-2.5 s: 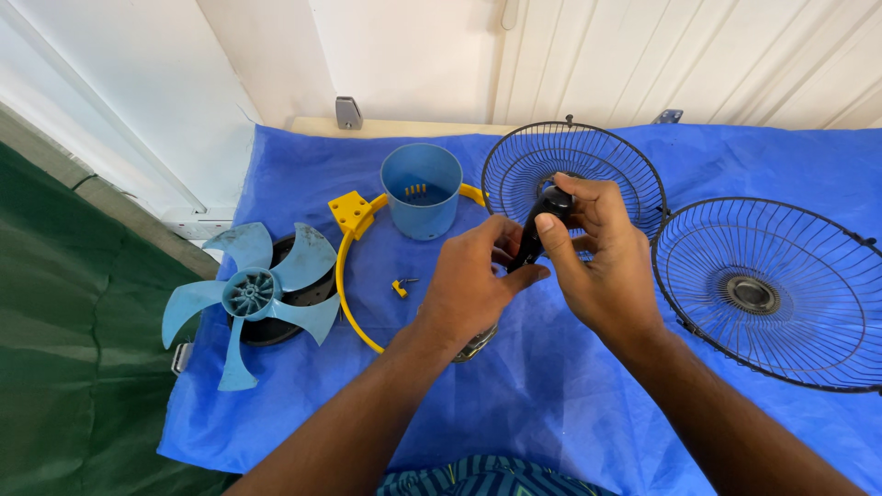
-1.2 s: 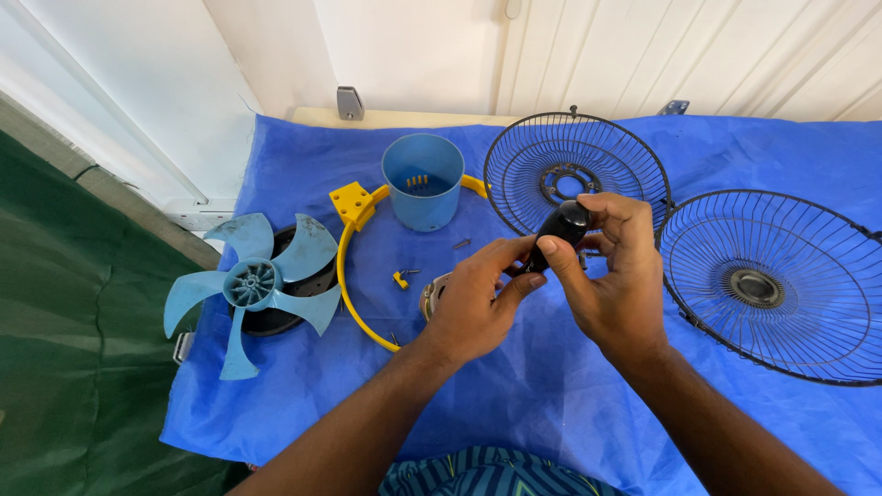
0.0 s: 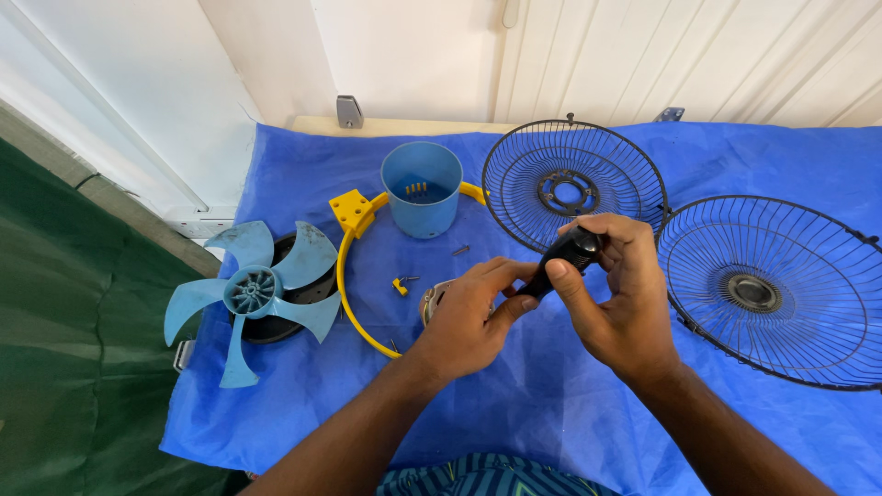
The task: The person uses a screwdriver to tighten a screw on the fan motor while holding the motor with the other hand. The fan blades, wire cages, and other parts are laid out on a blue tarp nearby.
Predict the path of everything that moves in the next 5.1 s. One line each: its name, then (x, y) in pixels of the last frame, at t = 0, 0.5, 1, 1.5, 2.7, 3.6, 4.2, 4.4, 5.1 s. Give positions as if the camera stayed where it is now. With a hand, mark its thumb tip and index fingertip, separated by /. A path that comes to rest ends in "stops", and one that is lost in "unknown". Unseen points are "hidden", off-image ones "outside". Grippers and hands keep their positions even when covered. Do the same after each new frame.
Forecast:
black-handled screwdriver: (558, 266) (557, 269) (562, 272) (558, 278) (549, 244) (549, 255) (550, 245) (552, 240) (542, 238)
round metal fan motor: (455, 318) (455, 318) (455, 318) (457, 309) (466, 314) (470, 303) stops
left hand: (535, 304)/(545, 272) (547, 315)/(535, 279) (537, 310)/(543, 280) (500, 290)/(478, 266) (472, 307)/(462, 295) (483, 295)/(474, 284) (521, 291)/(508, 245) (552, 288)/(531, 247) (539, 277)/(534, 248)
right hand: (555, 269)/(586, 225) (548, 276)/(588, 222) (553, 277)/(587, 229) (558, 293)/(596, 237) (542, 254)/(585, 201) (544, 262)/(583, 223) (532, 251)/(570, 203) (529, 250)/(572, 204) (549, 244)/(549, 193)

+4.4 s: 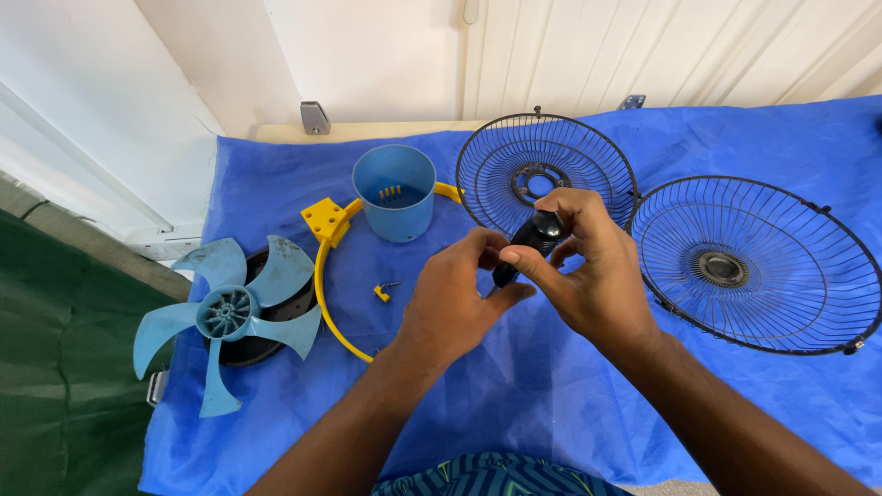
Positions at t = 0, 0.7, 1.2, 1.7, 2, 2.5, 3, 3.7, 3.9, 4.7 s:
left hand: (532, 292)/(507, 253) (518, 282)/(511, 254) (528, 284)/(508, 247) (518, 279)/(517, 250) stops
right hand: (506, 257)/(544, 208) (525, 250)/(521, 200) (513, 247)/(521, 193) (534, 235)/(533, 183) (529, 234)/(531, 191) (524, 234)/(539, 185) (528, 234)/(533, 189) (539, 230)/(535, 191) stops

